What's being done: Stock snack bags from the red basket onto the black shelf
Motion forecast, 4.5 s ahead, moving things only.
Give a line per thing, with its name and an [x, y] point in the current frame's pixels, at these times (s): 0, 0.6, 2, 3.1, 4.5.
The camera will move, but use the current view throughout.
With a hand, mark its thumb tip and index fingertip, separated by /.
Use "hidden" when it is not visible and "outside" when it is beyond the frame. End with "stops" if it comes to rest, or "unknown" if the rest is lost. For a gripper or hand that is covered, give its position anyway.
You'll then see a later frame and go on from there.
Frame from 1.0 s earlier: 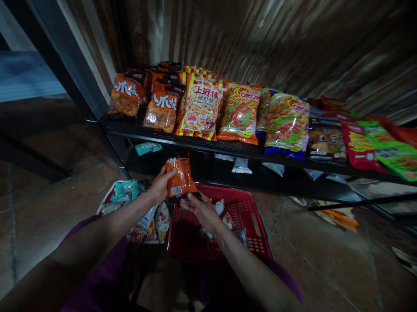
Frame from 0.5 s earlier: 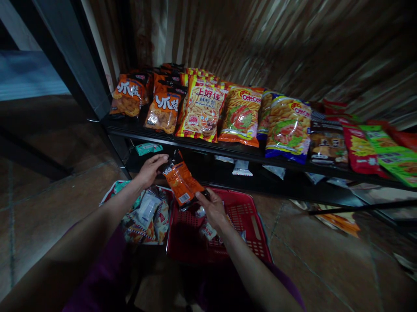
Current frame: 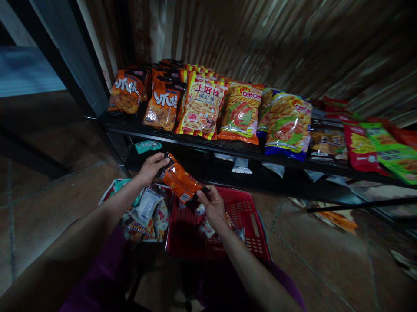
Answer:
orange and black snack bag: [180, 181] [176, 181] [191, 183] [184, 183] [193, 193]
left hand: [171, 160]/[168, 161] [172, 159]/[168, 161] [178, 164]/[175, 166] [176, 164]/[172, 172] [184, 169]/[188, 175]
right hand: [198, 191]/[201, 191] [198, 191]/[201, 184] [203, 187]/[202, 188] [194, 195]/[196, 180] [200, 194]/[193, 188]

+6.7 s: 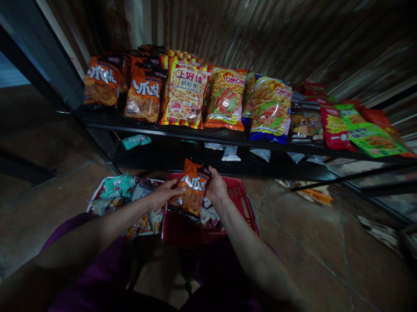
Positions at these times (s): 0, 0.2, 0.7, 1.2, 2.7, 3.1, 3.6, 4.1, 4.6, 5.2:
orange and black snack bag: [191, 189] [191, 188] [190, 185] [180, 172] [176, 167] [177, 167] [177, 167] [173, 167] [172, 169] [170, 174]
left hand: [187, 189]/[188, 183] [186, 188]/[187, 182] [185, 186]/[187, 180] [180, 175]/[178, 170] [177, 173]/[175, 166] [179, 173]/[175, 166] [175, 171]/[176, 167] [172, 167]/[173, 164] [169, 163]/[175, 167] [165, 158]/[158, 153]
right hand: [206, 166]/[203, 167] [206, 165]/[205, 167] [202, 166]/[204, 167] [188, 180]/[188, 173] [185, 181]/[189, 176] [181, 186]/[186, 186] [181, 185]/[188, 188] [184, 182]/[187, 182] [185, 185]/[185, 187] [181, 189]/[181, 191]

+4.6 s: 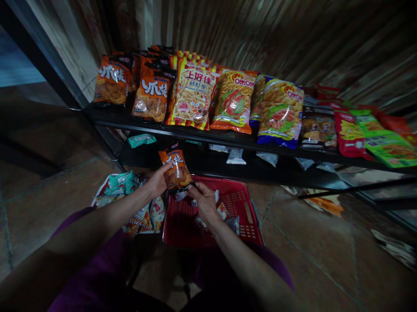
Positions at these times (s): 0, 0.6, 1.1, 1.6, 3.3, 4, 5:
orange and black snack bag: [176, 169] [174, 173] [174, 175] [171, 177] [199, 181] [192, 190] [115, 103]
left hand: [173, 163]/[179, 167] [170, 158]/[163, 152] [167, 156]/[159, 152] [173, 162]/[169, 161] [186, 195]/[184, 194] [176, 212]/[176, 202] [109, 136]/[101, 117]
right hand: [189, 185]/[189, 187] [185, 190]/[184, 192] [189, 187]/[193, 187] [191, 181]/[191, 176] [217, 165]/[218, 167] unknown

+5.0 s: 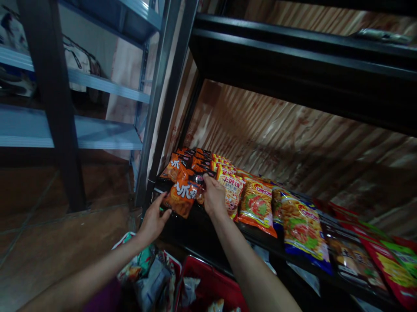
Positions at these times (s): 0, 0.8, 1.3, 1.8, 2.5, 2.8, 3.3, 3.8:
orange and black snack bag: [184, 192] [176, 170] [176, 169] [179, 168] [181, 170] [182, 170] [182, 169] [181, 167]
left hand: [169, 209]/[167, 193] [170, 188]/[165, 173] [179, 180]/[166, 165] [179, 179]/[167, 164] [179, 174]/[169, 168] [179, 173]/[169, 163] [180, 173]/[173, 164] [179, 173]/[172, 164]

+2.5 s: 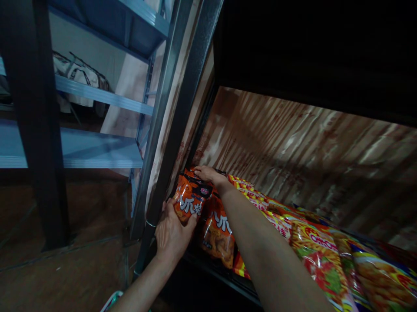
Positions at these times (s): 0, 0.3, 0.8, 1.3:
left hand: [191, 213]/[175, 200] [189, 210]/[174, 193] [190, 208]/[180, 193] [190, 209]/[178, 194]

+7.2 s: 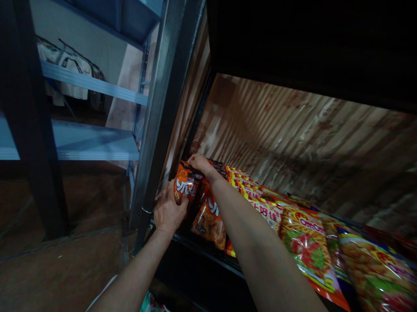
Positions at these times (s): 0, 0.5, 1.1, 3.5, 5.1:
orange and black snack bag: [186, 186] [186, 187] [184, 188] [180, 194] [180, 194]
orange and black snack bag: [210, 217] [210, 217] [210, 217] [216, 211] [217, 203]
left hand: [182, 195]/[174, 180] [189, 198]/[183, 181] [184, 197]/[179, 179] [210, 223]/[203, 200] [210, 210]/[205, 196]
right hand: [188, 163]/[187, 164] [190, 165]/[190, 167] [174, 164]/[178, 165] [215, 217]/[217, 202] unknown

